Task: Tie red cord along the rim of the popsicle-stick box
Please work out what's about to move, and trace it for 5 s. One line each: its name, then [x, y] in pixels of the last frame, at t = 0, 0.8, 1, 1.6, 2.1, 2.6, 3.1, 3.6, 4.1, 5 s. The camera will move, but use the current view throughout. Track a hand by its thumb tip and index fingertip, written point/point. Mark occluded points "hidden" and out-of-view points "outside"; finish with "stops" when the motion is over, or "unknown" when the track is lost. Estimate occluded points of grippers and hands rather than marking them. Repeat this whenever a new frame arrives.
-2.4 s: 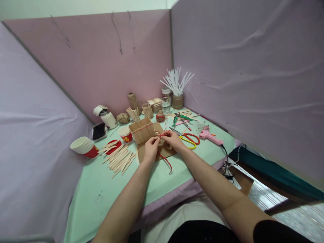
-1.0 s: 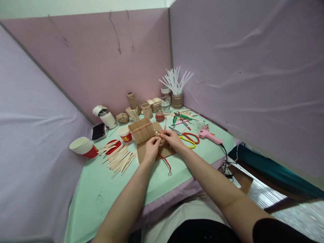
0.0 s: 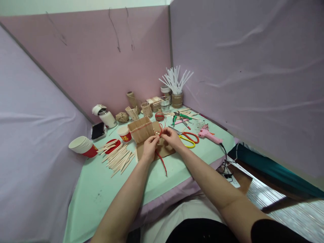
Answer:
right hand: [162, 135]/[161, 133] [167, 129]/[164, 130] [171, 128]/[169, 129] [172, 130]/[171, 126] [161, 133]/[162, 135] [162, 133]/[161, 133] [163, 133]/[162, 133] [162, 133]/[162, 134] [162, 135]/[161, 135] [162, 134]/[159, 134]

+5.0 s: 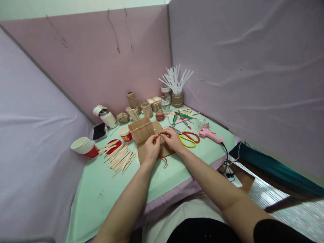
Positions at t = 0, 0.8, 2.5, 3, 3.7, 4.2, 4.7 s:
right hand: [162, 134]/[159, 134] [161, 135]/[162, 133] [163, 133]/[164, 134] [169, 130]/[168, 130] [163, 131]/[165, 136] [162, 134]/[161, 134] [162, 135]/[161, 135]

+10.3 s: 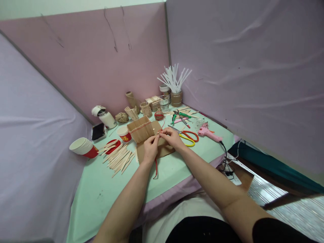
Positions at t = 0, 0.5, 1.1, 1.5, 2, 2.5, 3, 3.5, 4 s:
red cord: [159, 134] [161, 136] [165, 136] [168, 139] [163, 137] [165, 145] [160, 134] stops
left hand: [159, 136]/[161, 137] [161, 136]/[162, 140] [164, 139]/[166, 142] [167, 141]/[169, 144] [163, 138]/[164, 139] [165, 145]/[166, 146] [160, 136]/[161, 137] [160, 137]/[163, 138] [159, 136]/[160, 135]
right hand: [160, 134]/[160, 135] [162, 132]/[161, 134] [169, 126]/[171, 130] [175, 124]/[176, 128] [169, 124]/[165, 134] [179, 121]/[180, 125] [165, 132]/[160, 130] [168, 129]/[167, 131] [165, 131]/[165, 133]

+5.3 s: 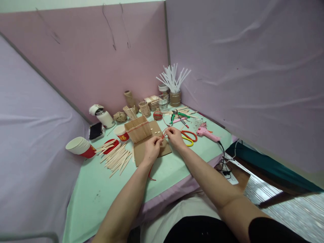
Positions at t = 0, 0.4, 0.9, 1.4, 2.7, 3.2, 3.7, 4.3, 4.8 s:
left hand: [161, 139]/[163, 143] [161, 137]/[162, 140] [163, 137]/[163, 140] [160, 135]/[161, 137] [159, 136]/[161, 136] [159, 136]/[159, 136] [159, 137]/[159, 137] stops
right hand: [166, 130]/[167, 134] [164, 129]/[162, 132] [163, 132]/[165, 135] [162, 132]/[158, 133] [160, 133]/[161, 136] [162, 132]/[161, 134] [161, 134]/[159, 135] [162, 132]/[161, 135] [162, 132]/[161, 135]

